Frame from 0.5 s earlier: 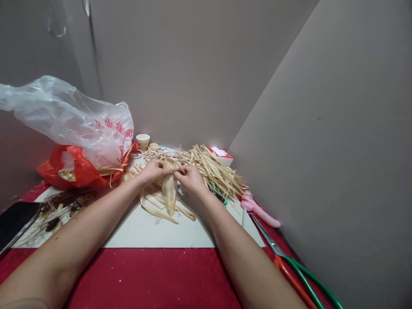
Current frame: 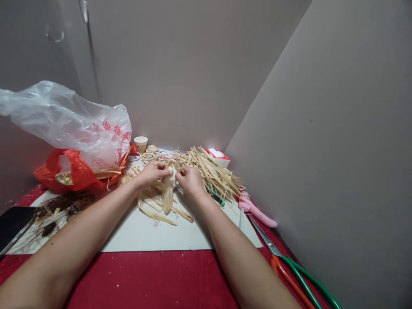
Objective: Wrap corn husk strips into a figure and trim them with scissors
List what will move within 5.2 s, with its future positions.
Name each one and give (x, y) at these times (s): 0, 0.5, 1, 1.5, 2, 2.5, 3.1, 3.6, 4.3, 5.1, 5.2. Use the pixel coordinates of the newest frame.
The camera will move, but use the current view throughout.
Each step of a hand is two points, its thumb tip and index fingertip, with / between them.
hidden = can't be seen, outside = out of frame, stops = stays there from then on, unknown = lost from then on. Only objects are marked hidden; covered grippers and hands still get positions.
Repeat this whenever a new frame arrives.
wide dried corn husk: (168, 187) (163, 176) (165, 184) (164, 184) (166, 184) (165, 185) (167, 174) (160, 168) (169, 180) (163, 158) (160, 158)
small bunch of corn husk strips: hidden hidden hidden hidden hidden hidden (180, 182) (249, 143) (181, 164) (208, 157) (220, 157)
left hand: (173, 175)/(169, 176) (166, 165)/(159, 167) (169, 168)/(164, 168) (169, 171)/(166, 170) (169, 172)/(168, 172) (168, 173)/(166, 175) (169, 170)/(164, 170) (161, 161)/(156, 161) (171, 173)/(165, 173) (167, 167)/(162, 167) (166, 165)/(160, 165)

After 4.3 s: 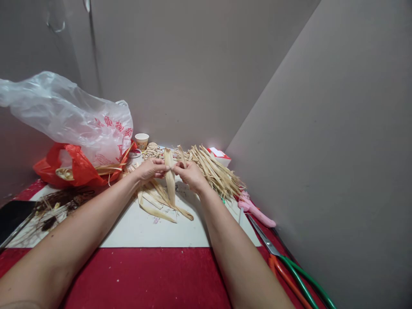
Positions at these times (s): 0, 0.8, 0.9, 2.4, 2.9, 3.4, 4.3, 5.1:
wide dried corn husk: (170, 177) (164, 155) (162, 154) (167, 169) (157, 169) (163, 158) (132, 156) (153, 154)
small bunch of corn husk strips: (183, 160) (210, 155) (223, 154) hidden hidden hidden hidden hidden
thin corn husk strip: hidden hidden hidden (175, 186) (246, 124) hidden hidden hidden
left hand: (172, 169)/(166, 170) (169, 164)/(163, 163) (167, 162)/(161, 162) (169, 172)/(169, 164) (163, 167)/(160, 164) (169, 162)/(163, 161) (148, 149)/(150, 154) (165, 159)/(161, 160)
right hand: (171, 168)/(177, 172) (206, 154)/(207, 157) (220, 150)/(221, 151) (175, 171)/(176, 174) (233, 136)/(238, 144) (169, 166)/(170, 164) (163, 177)/(168, 179) (157, 174)/(161, 178)

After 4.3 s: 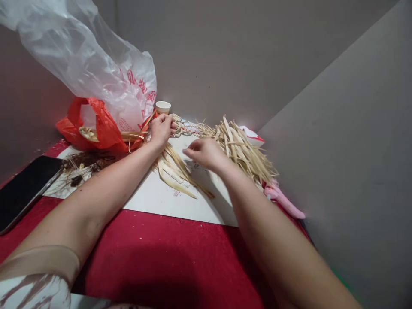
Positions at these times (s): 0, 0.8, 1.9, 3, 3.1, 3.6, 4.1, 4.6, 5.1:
wide dried corn husk: (153, 123) (178, 121) (185, 120) (176, 117) (182, 123) (190, 128) (186, 123) (188, 126) (189, 127)
tapered dried corn husk: hidden (184, 142) (195, 159) (189, 160) (185, 162) (184, 169) (181, 166) (188, 166) (186, 166)
left hand: (172, 116)/(173, 122) (192, 129)/(187, 130) (202, 131)/(193, 138) (191, 125)/(183, 132) (197, 133)/(188, 134) (197, 145)/(192, 142) (196, 141)/(192, 137) (198, 143)/(189, 140) (194, 146)/(187, 142)
right hand: (186, 150)/(190, 153) (181, 146)/(184, 150) (204, 139)/(209, 144) (198, 140)/(201, 145) (196, 141)/(198, 147) (201, 139)/(202, 140) (204, 135)/(202, 144) (199, 143)/(200, 147) (196, 145)/(199, 149)

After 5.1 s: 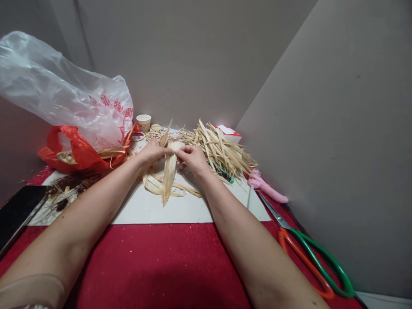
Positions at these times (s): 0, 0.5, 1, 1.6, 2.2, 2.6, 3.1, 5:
wide dried corn husk: (165, 137) (162, 133) (163, 134) (165, 135) (166, 136) (167, 137) (160, 133) (151, 133)
tapered dried corn husk: (169, 173) (172, 166) (174, 167) (176, 170) (178, 167) (178, 169) (174, 152) (163, 133)
small bunch of corn husk strips: hidden hidden (213, 123) (193, 159) (194, 160) (193, 158) (192, 164) (244, 126)
right hand: (175, 152)/(178, 155) (178, 150)/(181, 152) (212, 123)/(221, 133) (179, 149)/(184, 154) (181, 150)/(186, 154) (180, 152)/(186, 156) (193, 134)/(200, 142) (233, 133)/(233, 134)

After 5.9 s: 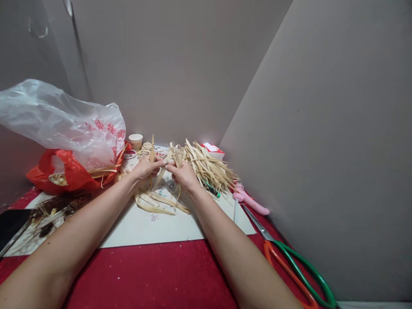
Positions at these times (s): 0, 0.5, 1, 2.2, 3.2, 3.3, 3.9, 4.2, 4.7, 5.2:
wide dried corn husk: (153, 154) (153, 154) (137, 153) (146, 160) (149, 161) (149, 161) (149, 168) (150, 169) (161, 158) (160, 154)
tapered dried corn husk: (162, 170) (165, 169) (151, 148) hidden hidden hidden hidden hidden hidden hidden
small bunch of corn husk strips: (178, 160) (174, 159) (235, 155) hidden hidden hidden hidden hidden hidden hidden
left hand: (169, 162)/(161, 164) (170, 165)/(162, 166) (154, 155)/(148, 157) (160, 160)/(160, 160) (162, 162)/(162, 161) (162, 162)/(162, 161) (150, 151)/(161, 158) (153, 154)/(164, 155) (158, 157)/(160, 160) (154, 157)/(151, 158)
right hand: (164, 165)/(171, 169) (167, 166)/(172, 171) (218, 150)/(221, 156) (187, 160)/(198, 150) (199, 167)/(200, 146) (201, 165)/(201, 146) (198, 171)/(198, 174) (177, 160)/(177, 162) (161, 158)/(165, 163) (164, 156)/(167, 162)

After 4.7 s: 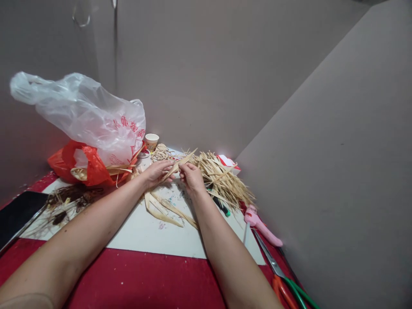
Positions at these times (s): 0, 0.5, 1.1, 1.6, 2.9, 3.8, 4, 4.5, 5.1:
wide dried corn husk: (178, 165) (178, 160) (164, 152) (169, 155) (183, 161) (177, 164) (177, 164) (173, 162) (179, 179)
left hand: (176, 163)/(177, 166) (171, 161)/(167, 162) (160, 159)/(158, 157) (167, 160)/(163, 159) (180, 165)/(176, 171) (175, 166)/(171, 160) (177, 170)/(176, 161) (178, 166)/(175, 166) (179, 170)/(175, 172)
right hand: (179, 164)/(182, 170) (182, 163)/(183, 169) (196, 159)/(199, 161) unknown

